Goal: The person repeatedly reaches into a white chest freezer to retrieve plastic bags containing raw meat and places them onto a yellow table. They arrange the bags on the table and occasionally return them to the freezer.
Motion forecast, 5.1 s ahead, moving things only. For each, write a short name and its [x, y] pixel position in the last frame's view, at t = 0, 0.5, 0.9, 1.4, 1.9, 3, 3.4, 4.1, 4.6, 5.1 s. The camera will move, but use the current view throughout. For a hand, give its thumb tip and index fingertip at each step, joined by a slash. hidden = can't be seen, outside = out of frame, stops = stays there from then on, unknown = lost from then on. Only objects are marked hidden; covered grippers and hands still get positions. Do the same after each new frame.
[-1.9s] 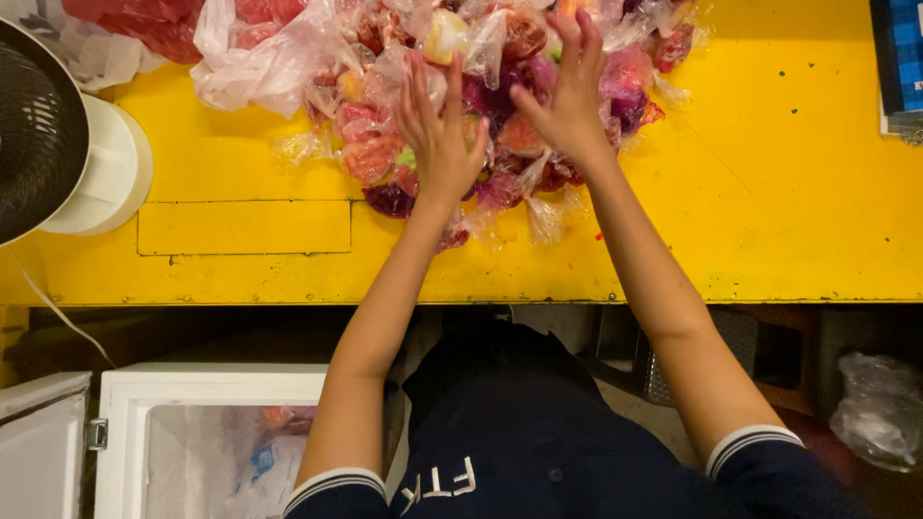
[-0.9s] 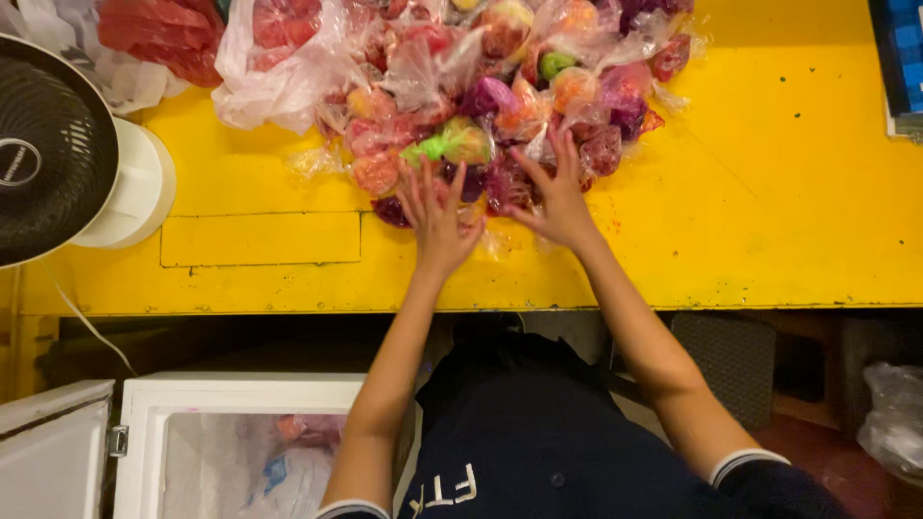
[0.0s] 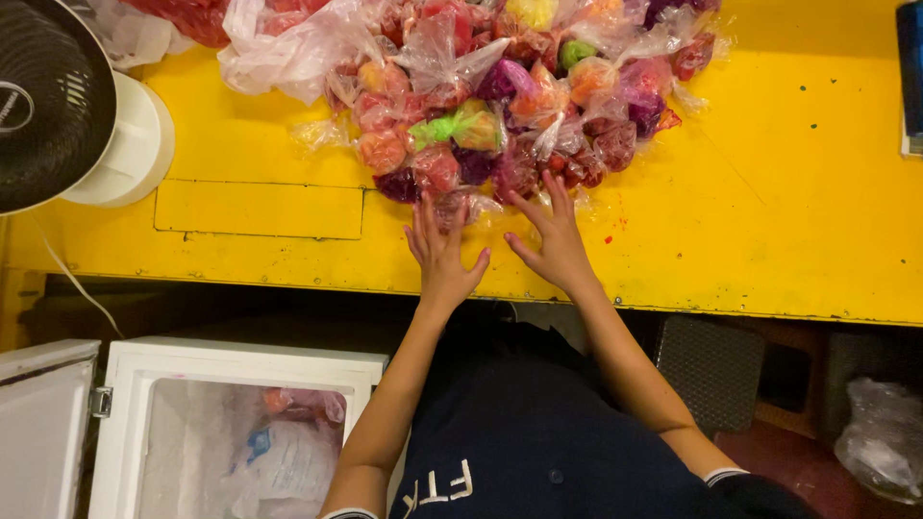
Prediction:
bunch of dark red meat bags: hidden hidden hidden hidden hidden [432, 485] [440, 478] [416, 499] outside [395, 410]
left hand: [488, 252]/[465, 201] [488, 289]/[453, 243] [449, 365]/[391, 343] outside outside [435, 515]/[423, 514] [433, 510]/[422, 505] [412, 516]/[389, 513] outside [409, 428]/[367, 407]
right hand: [509, 240]/[512, 196] [496, 290]/[486, 235] [457, 355]/[425, 311] outside outside [435, 493]/[415, 467] [445, 482]/[429, 474] [416, 515]/[411, 504] outside [407, 443]/[402, 429]

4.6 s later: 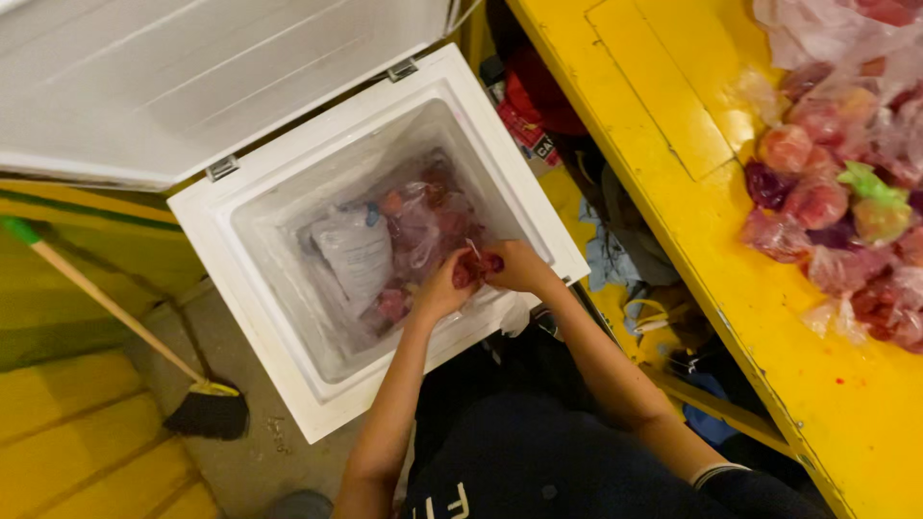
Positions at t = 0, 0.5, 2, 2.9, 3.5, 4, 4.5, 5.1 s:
bunch of dark red meat bags: [476, 267] [656, 228] [918, 152] outside outside outside hidden hidden
left hand: [481, 286]/[468, 249] [652, 248]/[662, 201] [885, 154]/[909, 93] [854, 211]/[900, 178] [843, 217]/[887, 178] [655, 223]/[667, 183] [446, 277]/[427, 246] [407, 310]/[393, 293]
right hand: [487, 279]/[489, 266] [671, 249]/[687, 238] [902, 187]/outside [845, 207]/[906, 177] [839, 216]/[903, 184] [662, 219]/[687, 175] [458, 277]/[447, 237] [413, 297]/[400, 270]

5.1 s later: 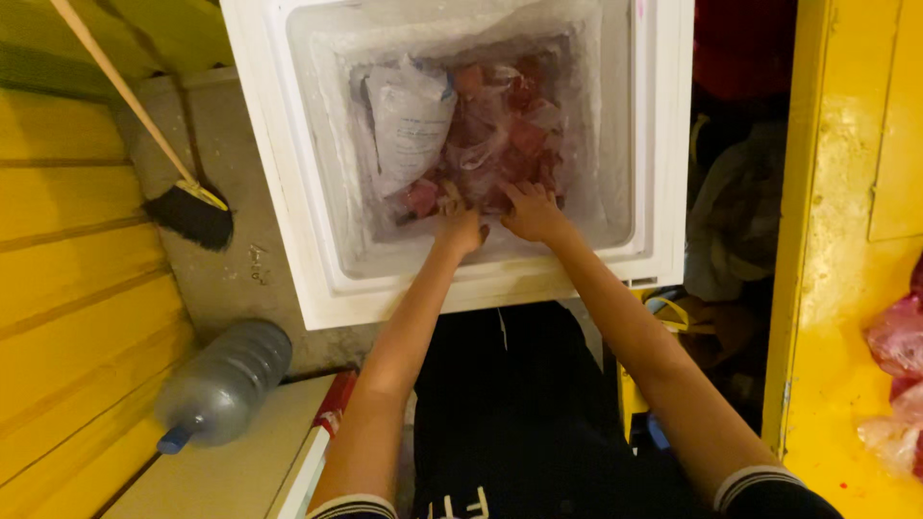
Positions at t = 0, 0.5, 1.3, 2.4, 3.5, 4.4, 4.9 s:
bunch of pink-red meat bags: hidden hidden [499, 131] [495, 136] [495, 179] [771, 405] outside
left hand: [484, 223]/[478, 196] [475, 170]/[468, 156] [510, 183]/[507, 175] [502, 186]/[500, 184] [479, 188]/[482, 190] [588, 225]/[608, 196] [756, 330]/[788, 320]
right hand: [502, 217]/[502, 178] [512, 161]/[516, 127] [499, 158]/[511, 136] [493, 157]/[503, 146] [485, 187]/[493, 191] [645, 281]/[642, 260] [829, 392]/[834, 376]

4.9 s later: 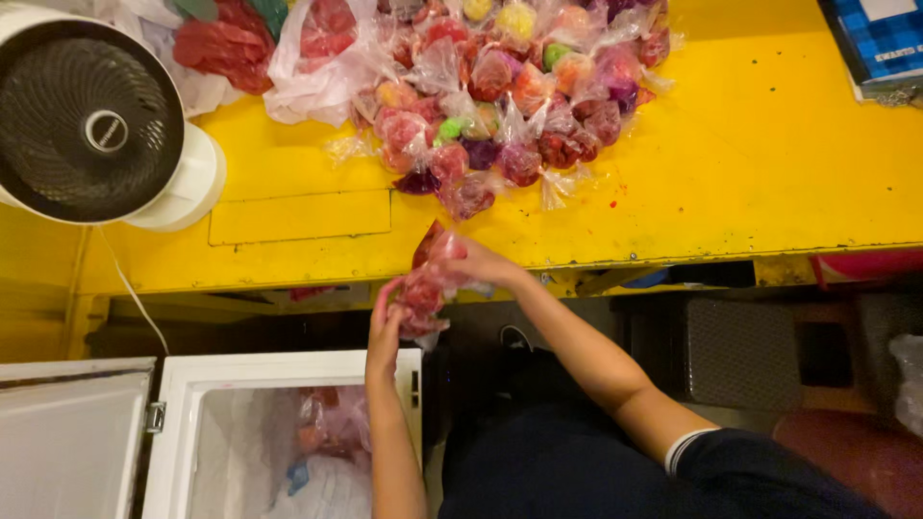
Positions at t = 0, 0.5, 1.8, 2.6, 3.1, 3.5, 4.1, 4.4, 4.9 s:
bunch of dark red meat bags: [490, 76] [490, 76] [490, 76] [490, 76] [490, 76] [508, 60] [517, 90] stops
bunch of pink-red meat bags: [430, 277] [563, 109] outside outside outside stops
left hand: [404, 308]/[403, 282] [487, 200]/[488, 169] [492, 27]/[469, 1] [515, 81]/[503, 32] [508, 136]/[495, 69] [517, 108]/[496, 36] [507, 186]/[480, 132] [509, 201]/[506, 160] [511, 201]/[507, 158]
right hand: [436, 269]/[432, 259] [563, 167]/[556, 160] [553, 23]/outside [542, 19]/outside [505, 111]/[522, 49] [505, 83]/[517, 4] [518, 168]/[540, 111] [507, 192]/[515, 149] [506, 195]/[514, 151]

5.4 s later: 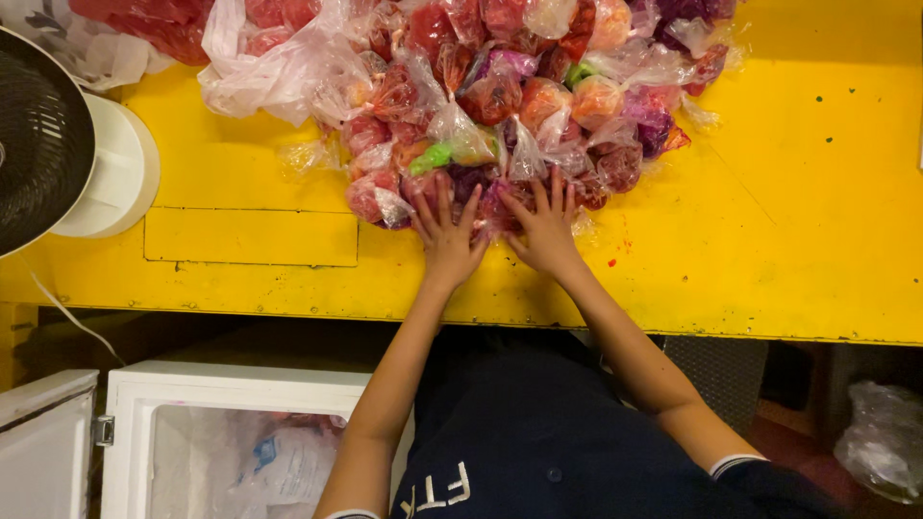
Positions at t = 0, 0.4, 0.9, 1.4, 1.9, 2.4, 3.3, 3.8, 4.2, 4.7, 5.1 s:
left hand: [491, 231]/[477, 187] [493, 232]/[480, 185] [477, 244]/[485, 201] [488, 252]/[480, 211] [464, 289]/[447, 250] [391, 380]/[358, 351] outside outside [381, 469]/[379, 465] [395, 453]/[388, 455] [401, 454]/[395, 459]
right hand: [505, 237]/[500, 191] [503, 233]/[499, 190] [495, 250]/[491, 203] [502, 249]/[501, 211] [487, 285]/[476, 245] [401, 381]/[365, 351] outside outside [376, 458]/[375, 450] [421, 419]/[421, 409] [411, 420]/[414, 412]

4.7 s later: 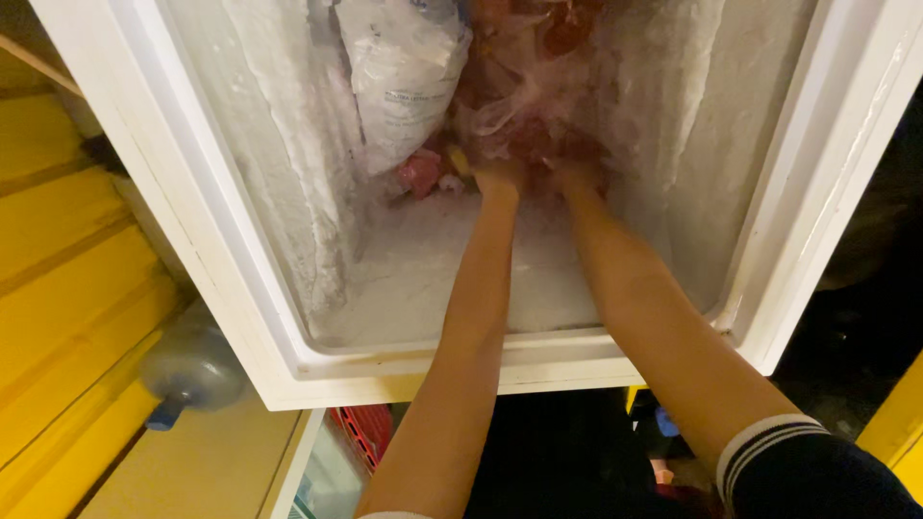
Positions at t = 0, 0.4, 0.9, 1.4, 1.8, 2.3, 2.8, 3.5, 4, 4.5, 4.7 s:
knotted clear bag of red meat: hidden [511, 162] [499, 232] outside outside hidden outside outside hidden hidden hidden
knotted clear bag of red meat: hidden [557, 162] [536, 183] [690, 416] outside outside outside outside outside outside outside
left hand: [521, 164]/[508, 140] [511, 166]/[493, 144] [488, 121]/[532, 128] [544, 243]/[560, 194] [650, 339]/[693, 281] outside outside outside outside outside outside
right hand: [544, 170]/[556, 165] [548, 158]/[558, 160] [522, 183]/[531, 186] [578, 480]/[598, 465] outside outside outside outside outside outside outside

